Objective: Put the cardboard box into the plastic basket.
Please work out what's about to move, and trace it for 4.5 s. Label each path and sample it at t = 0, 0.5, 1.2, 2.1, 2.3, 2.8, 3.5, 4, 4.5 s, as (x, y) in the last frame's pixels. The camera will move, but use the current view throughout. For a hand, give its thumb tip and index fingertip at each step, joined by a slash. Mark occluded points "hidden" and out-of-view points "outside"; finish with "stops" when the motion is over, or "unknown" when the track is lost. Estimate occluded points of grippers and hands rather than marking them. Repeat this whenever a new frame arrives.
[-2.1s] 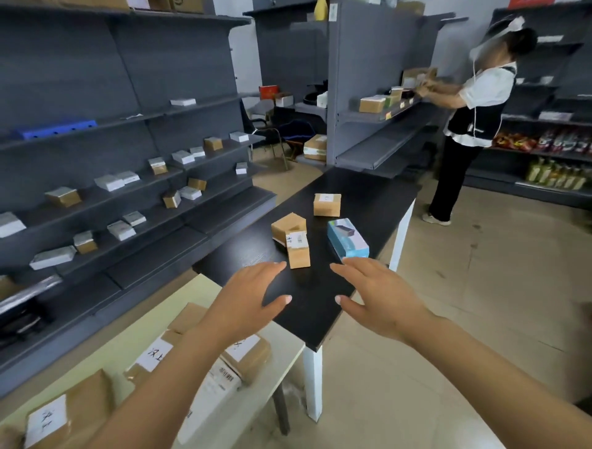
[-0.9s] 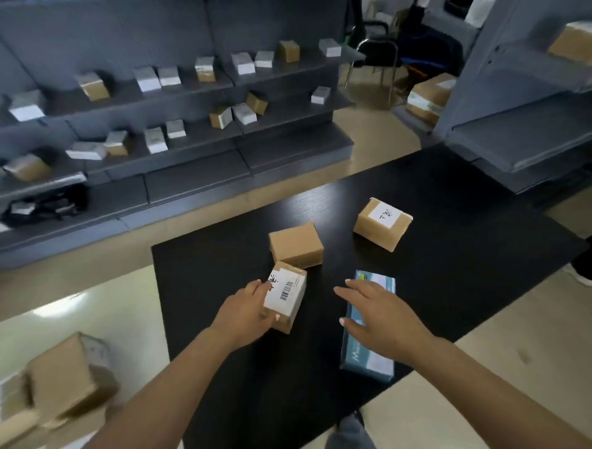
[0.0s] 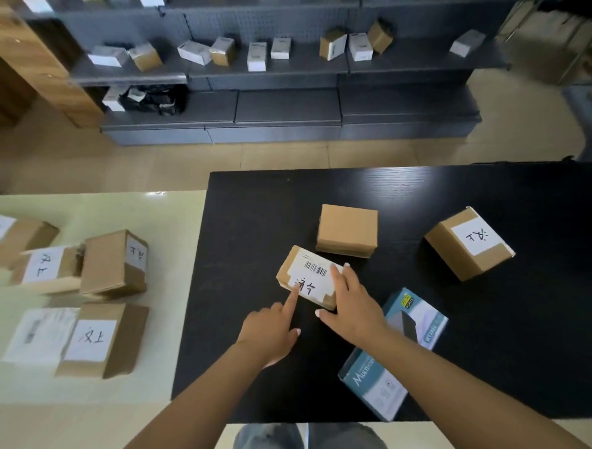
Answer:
small cardboard box with white shipping label and handwriting: (312, 277) (302, 300) (249, 280) hidden hidden outside hidden hidden hidden
left hand: (301, 324)/(295, 278) (274, 320)/(259, 276) (236, 292)/(212, 202) unknown
right hand: (314, 308)/(331, 259) (322, 330)/(329, 277) (286, 320)/(302, 238) unknown

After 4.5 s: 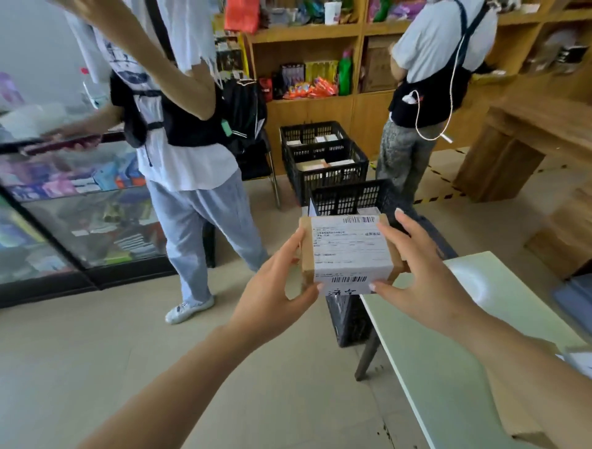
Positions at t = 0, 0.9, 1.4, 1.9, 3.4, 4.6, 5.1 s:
small cardboard box with white shipping label and handwriting: (351, 253) (358, 151) (395, 162) (413, 177) (380, 251) (428, 260) (436, 268)
left hand: (324, 283)/(302, 224) (336, 158)/(343, 128) (373, 160)/(389, 140) (398, 168)/(416, 159) (376, 243)/(387, 241) (409, 256)/(426, 250) (418, 263)/(435, 256)
right hand: (370, 285)/(375, 223) (360, 171)/(377, 138) (391, 175)/(414, 154) (404, 181)/(431, 170) (373, 256)/(392, 251) (410, 258)/(431, 264) (406, 269)/(424, 268)

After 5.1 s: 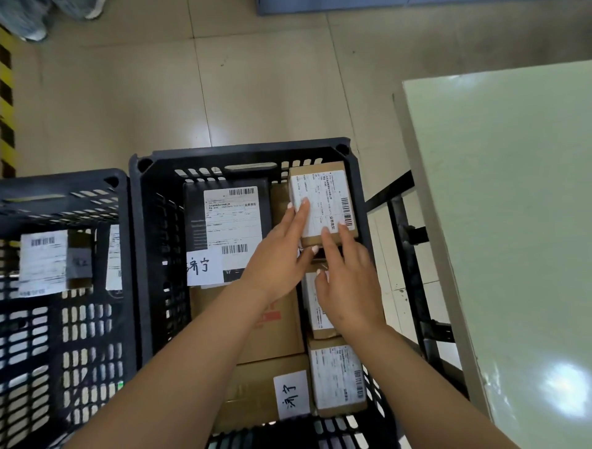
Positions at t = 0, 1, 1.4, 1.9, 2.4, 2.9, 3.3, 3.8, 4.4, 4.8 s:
small cardboard box with white shipping label and handwriting: (323, 202) (335, 248) (335, 248) hidden hidden hidden hidden hidden hidden hidden

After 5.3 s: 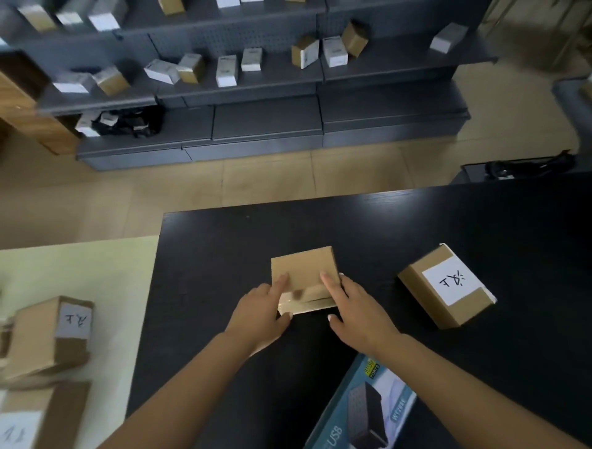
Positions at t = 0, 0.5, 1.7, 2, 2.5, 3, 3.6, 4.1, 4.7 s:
small brown cardboard box with white shipping label: (305, 280) (311, 277) (248, 353) (228, 344) (169, 284) hidden hidden hidden hidden
left hand: (291, 309)/(285, 268) (307, 319)/(283, 248) (231, 391)/(226, 351) (229, 391)/(191, 341) (155, 402)/(62, 319) unknown
right hand: (325, 311)/(323, 264) (328, 291)/(326, 240) (259, 401)/(265, 344) (231, 412)/(237, 341) (178, 402)/(168, 315) unknown

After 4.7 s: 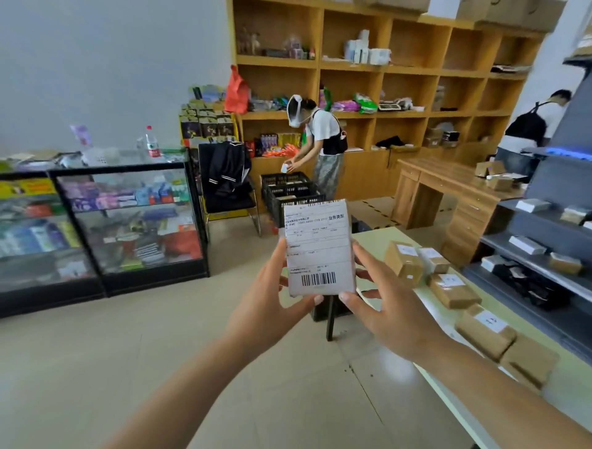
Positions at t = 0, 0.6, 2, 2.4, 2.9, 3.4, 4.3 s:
small brown cardboard box with white shipping label: (318, 248) (310, 184) (306, 151) (321, 155) (338, 177) (341, 204) (348, 241)
left hand: (321, 296)/(287, 227) (310, 215)/(291, 175) (302, 163)/(300, 146) (315, 163)/(319, 150) (330, 182)/(338, 172) (332, 206)/(341, 199) (339, 240)/(350, 235)
right hand: (338, 289)/(351, 238) (322, 210)/(329, 177) (309, 162)/(314, 145) (321, 166)/(328, 152) (334, 186)/(344, 175) (335, 208)/(348, 204) (340, 242)/(351, 241)

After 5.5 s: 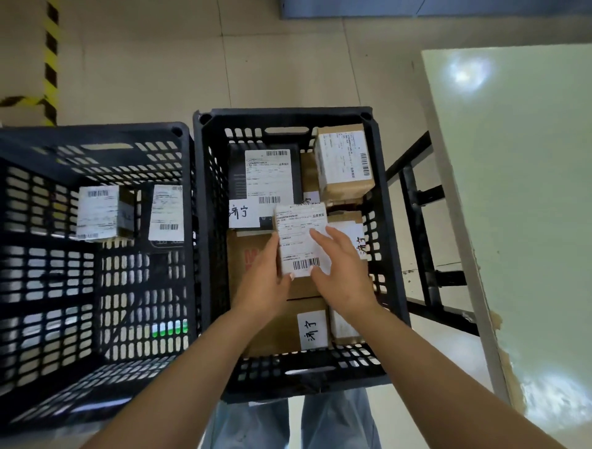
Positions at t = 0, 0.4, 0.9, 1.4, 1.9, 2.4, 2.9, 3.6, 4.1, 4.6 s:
small brown cardboard box with white shipping label: (302, 241) (296, 258) (309, 254) (309, 256) (321, 264) (321, 264) hidden hidden hidden hidden
left hand: (290, 274)/(287, 228) (283, 290)/(277, 243) (299, 285)/(283, 238) (304, 284)/(284, 240) (368, 231)/(384, 133) unknown
right hand: (313, 266)/(312, 228) (306, 282)/(305, 247) (315, 282)/(314, 243) (323, 277)/(319, 234) (426, 267)/(448, 174) unknown

